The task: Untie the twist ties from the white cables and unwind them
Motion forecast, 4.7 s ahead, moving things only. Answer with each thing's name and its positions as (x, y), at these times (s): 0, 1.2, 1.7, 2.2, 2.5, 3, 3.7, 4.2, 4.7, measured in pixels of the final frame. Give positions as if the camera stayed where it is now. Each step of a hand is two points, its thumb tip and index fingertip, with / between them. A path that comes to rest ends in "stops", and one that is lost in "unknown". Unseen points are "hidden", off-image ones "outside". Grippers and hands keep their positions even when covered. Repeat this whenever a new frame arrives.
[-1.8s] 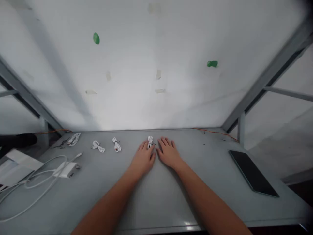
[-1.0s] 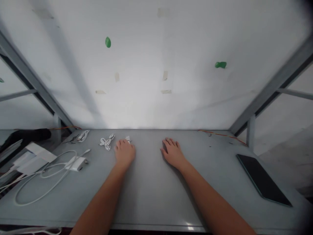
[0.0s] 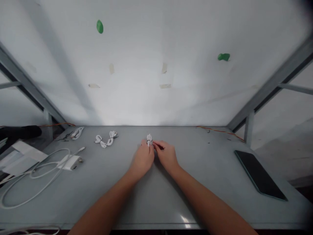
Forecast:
white cable: (149, 140) (148, 141) (152, 140) (155, 138) (153, 141) (148, 145) (145, 141) (149, 145) (136, 142)
black twist tie: (152, 142) (151, 144) (154, 143) (155, 143) (157, 143) (154, 146) (154, 146) (154, 147) (170, 157)
left hand: (150, 145)/(151, 146) (150, 145)/(151, 147) (152, 145)/(153, 147) (159, 146)/(158, 138) (157, 143)/(157, 147) (149, 136)/(149, 142) (149, 139)/(146, 144) (153, 140)/(149, 144) (140, 135)/(138, 140)
right hand: (154, 144)/(151, 143) (154, 145)/(149, 143) (154, 142)/(153, 144) (158, 144)/(158, 147) (157, 144)/(155, 147) (155, 146)/(154, 147) (156, 147)/(155, 151) (154, 147)/(153, 150) (174, 154)/(178, 157)

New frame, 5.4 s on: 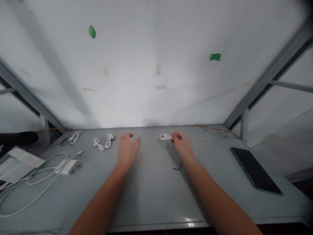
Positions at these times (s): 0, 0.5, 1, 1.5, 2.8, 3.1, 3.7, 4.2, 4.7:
white cable: (167, 137) (185, 136) (185, 136) (185, 136) (184, 136) (183, 133) (180, 130) stops
white cable: (110, 140) (140, 137) (149, 139) (154, 142) (148, 141) (151, 144) (172, 134) (176, 137) (176, 137)
white cable: (98, 144) (98, 144) (98, 144) (98, 144) (98, 144) (98, 144) (122, 141) (143, 138) (151, 141)
black twist tie: (111, 140) (138, 140) (151, 143) (155, 146) (187, 172) stops
black twist tie: (98, 144) (98, 144) (98, 144) (98, 144) (98, 144) (98, 144) (122, 143) (143, 141) (150, 144)
left hand: (139, 138)/(134, 136) (139, 142)/(138, 141) (150, 143)/(148, 143) (155, 146)/(152, 150) (149, 143)/(148, 145) (148, 146)/(150, 148) (111, 140)/(102, 140) (144, 143)/(144, 143) (151, 149)/(150, 148)
right hand: (171, 133)/(170, 137) (162, 139)/(160, 138) (154, 142)/(152, 145) (158, 142)/(157, 146) (188, 142)/(191, 144) (182, 136)/(182, 132) (171, 139)/(171, 137) (152, 146)/(151, 143) (152, 144)/(151, 146)

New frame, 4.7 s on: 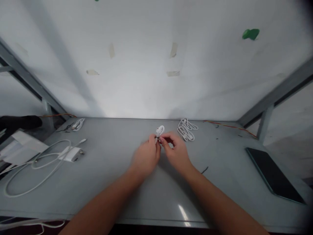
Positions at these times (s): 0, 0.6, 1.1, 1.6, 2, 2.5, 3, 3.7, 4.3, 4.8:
white cable: (159, 134) (161, 136) (156, 136) (144, 129) (136, 129) (140, 137) (151, 149) (152, 152) (149, 142) (142, 142)
black twist tie: (158, 138) (160, 139) (157, 139) (173, 137) (196, 159) (200, 159) stops
left hand: (158, 142)/(157, 141) (158, 144)/(160, 143) (156, 140)/(157, 145) (147, 132)/(148, 138) (139, 132)/(139, 131) (140, 136)/(142, 136) (150, 147)/(150, 144) (151, 150)/(146, 144) (134, 143)/(131, 143) (93, 136)/(94, 139)
right hand: (161, 138)/(159, 140) (164, 138)/(161, 141) (160, 140)/(157, 143) (178, 138)/(177, 140) (201, 156)/(202, 159) (164, 141)/(163, 144) (152, 147)/(151, 147) (149, 153)/(149, 148) (167, 140)/(166, 140) (205, 133)/(204, 136)

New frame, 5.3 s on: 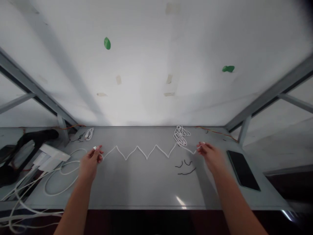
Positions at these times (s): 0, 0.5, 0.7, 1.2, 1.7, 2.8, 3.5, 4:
white cable: (147, 153) (145, 157) (147, 158) (151, 155) (152, 163) (155, 167) (167, 174) (154, 172)
black twist tie: (188, 164) (188, 164) (188, 164) (188, 164) (188, 164) (188, 164) (188, 164) (194, 161)
left hand: (103, 148)/(104, 148) (112, 155)/(114, 156) (118, 154)/(120, 154) (126, 155)/(125, 154) (151, 164)/(153, 162) (151, 163)/(154, 162) (162, 172)/(167, 171) (150, 171)/(152, 170)
right hand: (195, 143)/(196, 146) (181, 151)/(181, 154) (179, 148)/(179, 151) (179, 152)/(177, 152) (158, 164)/(155, 163) unknown

